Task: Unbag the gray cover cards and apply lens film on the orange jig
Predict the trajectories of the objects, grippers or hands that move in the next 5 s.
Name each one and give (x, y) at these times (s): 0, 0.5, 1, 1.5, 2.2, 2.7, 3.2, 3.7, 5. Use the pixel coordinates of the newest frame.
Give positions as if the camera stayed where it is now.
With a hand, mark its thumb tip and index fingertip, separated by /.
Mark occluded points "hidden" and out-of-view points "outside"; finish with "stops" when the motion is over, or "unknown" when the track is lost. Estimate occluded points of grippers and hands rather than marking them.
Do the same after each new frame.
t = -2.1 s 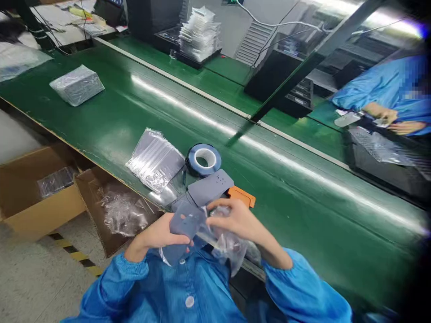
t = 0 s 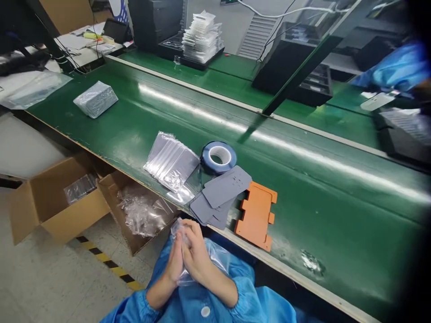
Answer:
stack of gray cover cards: (215, 203) (215, 203) (219, 195) (218, 195) (240, 191) (223, 193) (234, 203) (234, 204) (308, 196)
bunch of empty clear bags: (192, 256) (147, 215) hidden hidden hidden hidden hidden hidden hidden
left hand: (183, 233)/(193, 233) (151, 195)/(135, 189) (246, 189)/(231, 182) unknown
right hand: (183, 238)/(176, 236) (203, 252)/(195, 241) (230, 237)/(233, 210) (238, 226)/(238, 211) (264, 230)/(266, 206) (254, 208)/(247, 186) (252, 211)/(249, 189) (227, 214)/(245, 189) (310, 174)/(323, 175)

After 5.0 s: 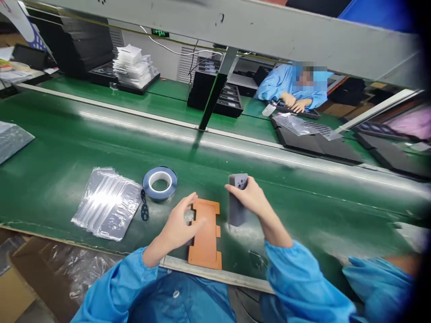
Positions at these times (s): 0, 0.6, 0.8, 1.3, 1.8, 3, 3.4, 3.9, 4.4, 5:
round black lens film: (145, 213) (145, 213) (147, 214) (146, 221) (205, 221) (203, 216) (209, 219) (206, 217) stops
left hand: (205, 219)/(199, 193) (149, 216)/(143, 209) (148, 215)/(145, 217) (143, 216)/(142, 220) (158, 224)/(154, 219) (203, 208)/(201, 212) (200, 210)/(196, 211) stops
right hand: (227, 185)/(238, 181) (223, 188)/(233, 179) (188, 211)/(184, 208) (153, 216)/(149, 210) (211, 216)/(212, 220) (222, 220)/(220, 211) (218, 211)/(215, 210) (213, 209)/(212, 208) (213, 210)/(215, 212) (216, 212)/(219, 214)

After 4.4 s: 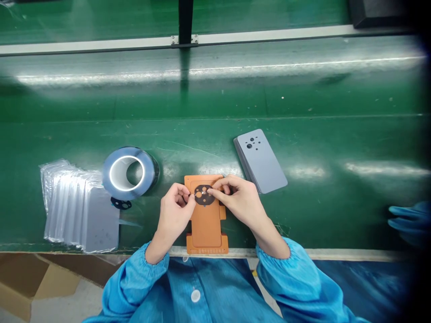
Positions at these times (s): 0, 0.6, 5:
round black lens film: (204, 195) (204, 195) (194, 200)
left hand: (192, 198)/(188, 197) (192, 198)/(188, 199) (104, 229)/(106, 221)
right hand: (209, 190)/(214, 191) (214, 193)/(219, 192) (113, 257)/(122, 231)

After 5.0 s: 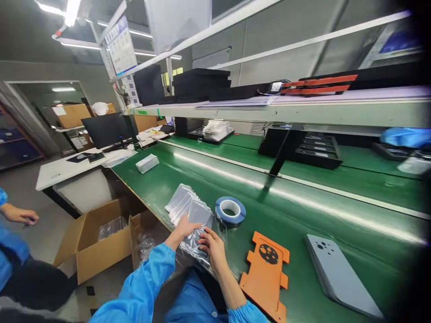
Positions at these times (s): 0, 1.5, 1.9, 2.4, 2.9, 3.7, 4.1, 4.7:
stack of gray cover cards: (340, 275) (340, 275) (340, 275) (340, 275) (333, 270) (313, 295) stops
orange jig: (265, 275) (265, 275) (265, 275) (264, 268) (260, 246) stops
stack of bagged gray cards: (195, 240) (206, 218) (228, 276) (240, 303) (246, 299) (255, 294) (251, 296) (254, 308)
left hand: (202, 219)/(199, 219) (211, 227)/(208, 224) (233, 273)/(229, 266) (236, 301)/outside unknown
right hand: (204, 233)/(206, 229) (211, 223)/(211, 216) (238, 264)/(233, 250) (258, 300)/(285, 274) (305, 273)/(340, 263) (297, 301)/(330, 297) (274, 286)/(273, 281) (281, 301)/(283, 297)

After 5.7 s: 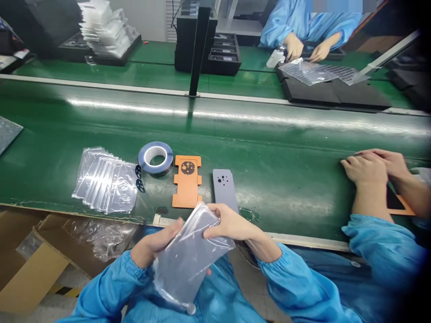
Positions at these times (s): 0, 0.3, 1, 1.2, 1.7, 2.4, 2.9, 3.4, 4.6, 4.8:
stack of bagged gray cards: (185, 258) (182, 214) (190, 258) (189, 261) (186, 257) (192, 248) (192, 252) (191, 252) (187, 254) (187, 254)
gray cover card: (195, 251) (201, 214) (201, 248) (200, 251) (230, 195) (224, 186) (224, 186) (224, 186) hidden hidden
gray cover card: hidden hidden hidden hidden hidden hidden (197, 254) (197, 254) (226, 196) (225, 195)
left hand: (183, 220)/(201, 242) (187, 245)/(198, 237) (197, 257)/(205, 248) (197, 260)/(203, 246) (192, 254)/(203, 245) (196, 234)/(207, 230) (200, 243)/(201, 230) (202, 244)/(202, 229) (197, 246)/(202, 238) (198, 246)/(202, 237)
right hand: (205, 237)/(200, 221) (212, 213)/(204, 212) (217, 243)/(217, 248) (210, 233)/(212, 235) (235, 173)/(231, 173) (216, 210)/(207, 212) (204, 216)/(206, 220) (208, 230)/(208, 223) (225, 222)/(221, 197) (226, 221)/(220, 197)

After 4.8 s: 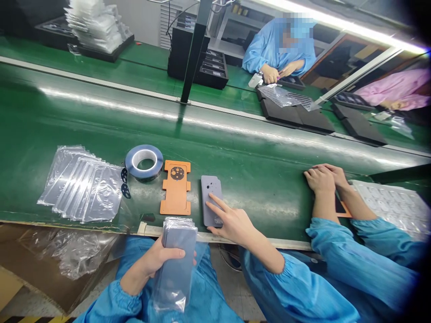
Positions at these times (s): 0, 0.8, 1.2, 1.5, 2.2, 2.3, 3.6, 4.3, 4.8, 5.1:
gray cover card: hidden (175, 264) (179, 265) (180, 263) (215, 203) (213, 202) (213, 202) hidden hidden hidden
gray cover card: hidden hidden hidden hidden (173, 266) (173, 267) (181, 266) (218, 203) stops
bunch of empty clear bags: hidden (232, 260) (226, 258) (225, 259) hidden hidden (220, 260) (228, 201) (246, 214) (224, 264)
left hand: (187, 255)/(190, 244) (182, 249)/(187, 240) (186, 250)/(185, 233) (188, 254)/(188, 235) (186, 256)/(187, 242) (186, 254)/(187, 242) (189, 254)/(189, 233) (185, 259)/(188, 248) (185, 256)/(187, 245) (187, 257)/(190, 237)
right hand: (212, 227)/(207, 203) (205, 225)/(225, 233) (190, 237)/(194, 232) (191, 238)/(196, 235) (216, 181)/(212, 176) (216, 180)/(214, 174) (191, 243)/(199, 241) (221, 182)/(217, 180) (237, 190)/(227, 187) (194, 239)/(198, 234)

